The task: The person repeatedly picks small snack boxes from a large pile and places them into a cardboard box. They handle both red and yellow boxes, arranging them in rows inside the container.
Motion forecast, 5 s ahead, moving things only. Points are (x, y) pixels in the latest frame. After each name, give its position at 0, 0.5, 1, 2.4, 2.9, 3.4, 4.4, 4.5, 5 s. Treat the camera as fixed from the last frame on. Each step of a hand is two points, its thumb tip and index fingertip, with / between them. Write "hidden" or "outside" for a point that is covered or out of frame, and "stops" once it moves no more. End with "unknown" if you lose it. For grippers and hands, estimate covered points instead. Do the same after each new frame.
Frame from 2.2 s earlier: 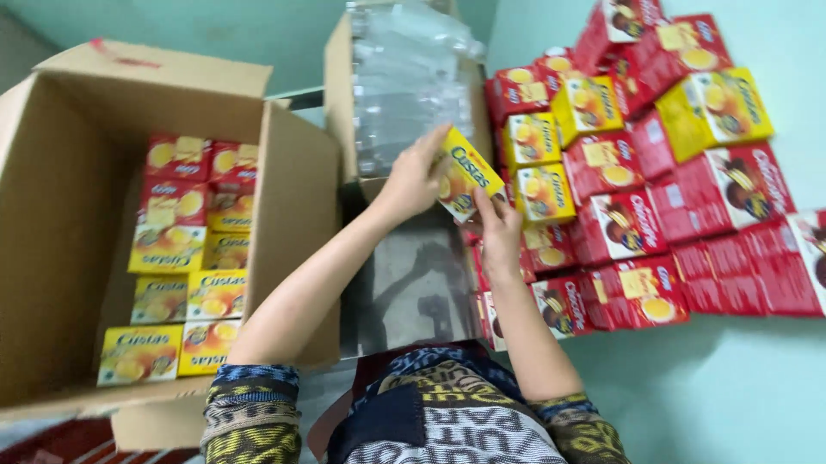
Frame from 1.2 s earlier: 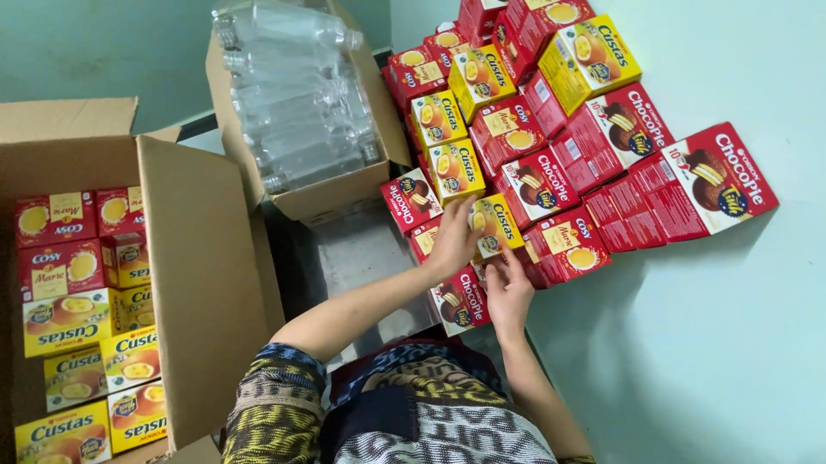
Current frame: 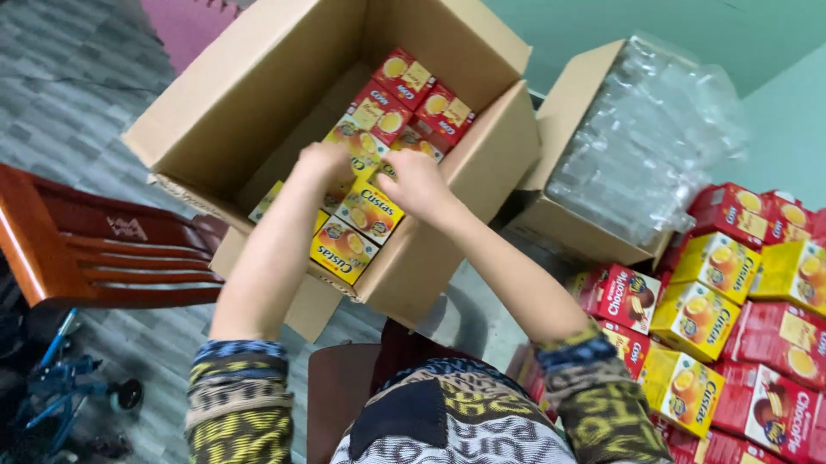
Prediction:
yellow Custas box: (357, 146) (357, 146) (357, 146) (395, 124) (592, 220) (607, 430) outside outside (656, 453)
left hand: (351, 178)/(343, 168) (373, 202)/(361, 180) (367, 220)/(348, 203) (389, 86)/(397, 85) (601, 192)/(617, 183) (620, 405)/(611, 399) outside (587, 460)/outside (623, 416)/(671, 435)
right hand: (376, 177)/(382, 166) (378, 214)/(375, 205) (383, 211)/(376, 201) (402, 133)/(427, 103) (601, 239)/(638, 223) (626, 440)/(632, 436) outside outside (606, 450)/outside

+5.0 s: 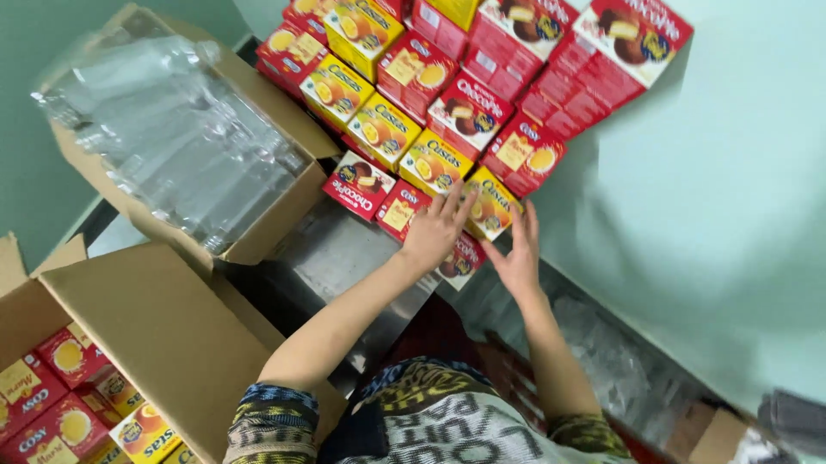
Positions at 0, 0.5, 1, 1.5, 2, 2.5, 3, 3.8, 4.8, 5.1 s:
yellow Custas box: (146, 432) (146, 432) (146, 432) (146, 432) (146, 432) (146, 432) (146, 432) (146, 432) (116, 421) outside
red-brown wooden chair: (516, 380) (568, 453) (572, 448) (564, 457) (559, 461) outside (544, 426) hidden hidden hidden
left hand: (457, 220)/(474, 191) (432, 245)/(453, 222) (417, 256)/(439, 227) (411, 261)/(438, 227) (434, 260)/(460, 230) (441, 255)/(465, 215) (411, 237)/(422, 214) (186, 432)/(137, 372) (136, 442)/(88, 381) outside
right hand: (483, 240)/(513, 201) (600, 419)/(613, 419) (600, 432)/(626, 430) (607, 417)/(633, 424) (638, 432)/(675, 447) outside (649, 418)/(685, 427) (77, 365)/(71, 353) (65, 391)/(78, 376) outside

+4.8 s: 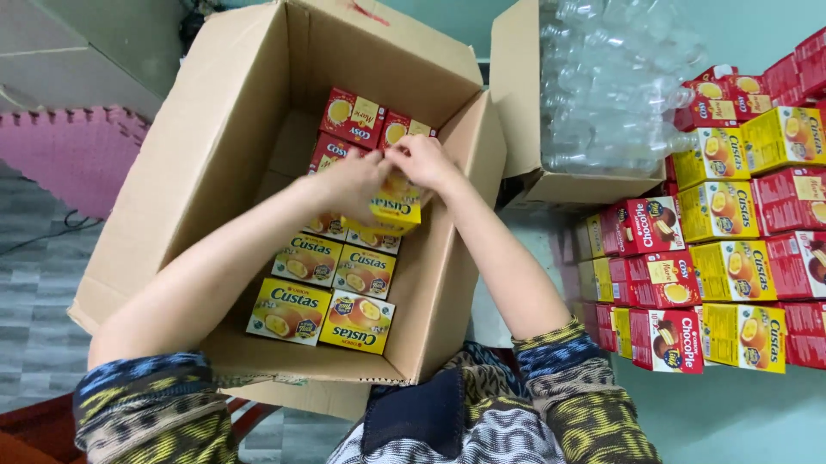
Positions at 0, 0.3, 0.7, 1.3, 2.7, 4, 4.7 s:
yellow Custas box: (394, 204) (402, 155) (541, 167) (682, 230) (674, 214) stops
red Cosy Marie box: (336, 155) (336, 155) (336, 155) (336, 155) (330, 154) (330, 117) (367, 103)
left hand: (372, 227)/(389, 164) (363, 167)/(414, 101) (495, 209)/(516, 126) (657, 256)/(646, 194) (328, 161)/(318, 136) (327, 123)/(317, 73) (347, 97)/(337, 63)
right hand: (385, 155)/(388, 155) (416, 147)/(405, 119) (525, 197)/(577, 154) (690, 239)/(715, 239) (325, 141)/(322, 119) (364, 143)/(353, 112) (415, 101)/(390, 112)

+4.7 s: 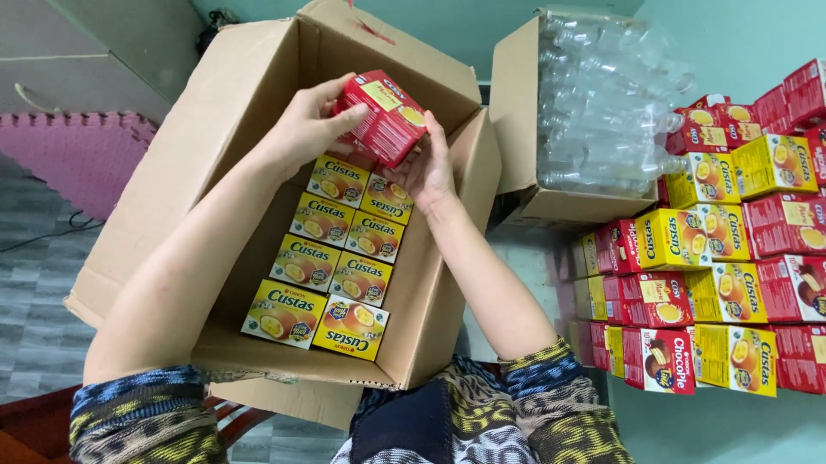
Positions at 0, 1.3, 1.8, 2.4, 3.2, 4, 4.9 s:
red Cosy Marie box: (382, 117) (650, 249) (633, 219) (633, 264) (683, 298) (712, 291) (665, 283)
red Cosy Marie box: (416, 149) (416, 149) (416, 149) (416, 149) (416, 149) (416, 149) (396, 144)
left hand: (365, 111)/(356, 79) (592, 237)/(599, 214) (614, 183)/(636, 138) (586, 275)/(636, 270) (613, 296)/(657, 280) (594, 274)/(621, 271) (362, 147)/(368, 109)
right hand: (429, 117)/(403, 127) (702, 261)/(634, 254) (593, 257)/(612, 231) (696, 295)/(641, 247) (694, 314)/(716, 330) (644, 265)/(677, 257) (380, 127)/(383, 117)

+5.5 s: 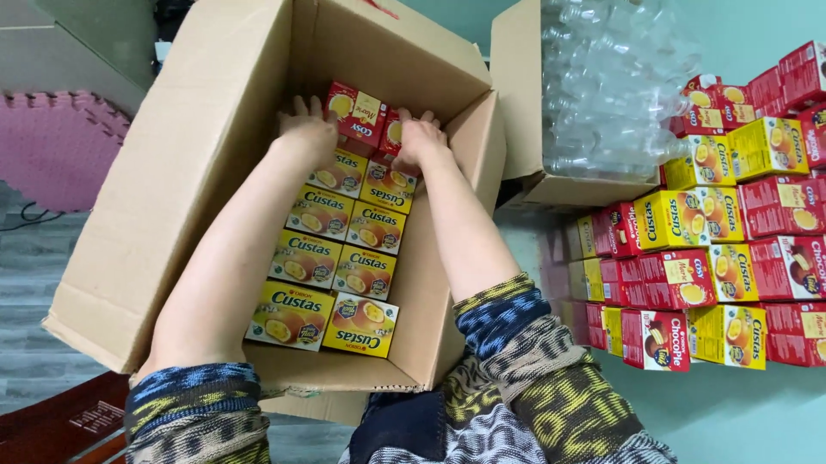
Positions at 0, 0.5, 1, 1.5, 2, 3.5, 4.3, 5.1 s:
red Cosy Marie box: (354, 113) (350, 117) (367, 126) (396, 85) (383, 87) (579, 209) (687, 345) (684, 331)
red Cosy Marie box: (398, 137) (392, 159) (398, 149) stops
left hand: (335, 171)/(330, 115) (337, 173)/(331, 120) (360, 84)/(350, 73) (382, 54)/(367, 47) (379, 40)/(362, 35) (534, 266)/(577, 168) (665, 403)/(672, 336) (637, 396)/(670, 355)
right hand: (392, 171)/(404, 109) (385, 181)/(394, 122) (372, 88)/(361, 115) (430, 73)/(404, 82) (420, 60)/(374, 70) (591, 224)/(615, 175) (713, 347)/(729, 347) (714, 323)/(725, 326)

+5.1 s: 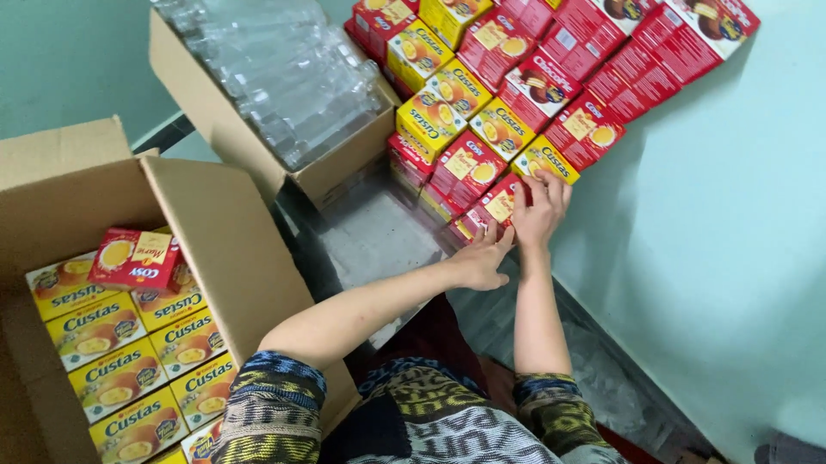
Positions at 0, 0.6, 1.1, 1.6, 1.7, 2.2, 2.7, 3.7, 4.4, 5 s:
red Cosy Marie box: (136, 259) (136, 259) (120, 271) (143, 259) (138, 267) (41, 301) (34, 313) outside outside (220, 222)
left hand: (506, 283)/(510, 229) (312, 258)/(299, 195) (81, 334)/(40, 297) (85, 329)/(48, 300) (80, 332)/(40, 305) (35, 335)/outside outside (14, 315)/outside outside (203, 240)/(77, 184)
right hand: (517, 180)/(524, 177) (259, 172)/(253, 159) (49, 274)/(39, 250) (140, 278)/(115, 220) (120, 290)/(113, 224) (25, 306)/(19, 298) (3, 274)/(15, 300) outside/(7, 297) (5, 273)/outside (223, 240)/(209, 176)

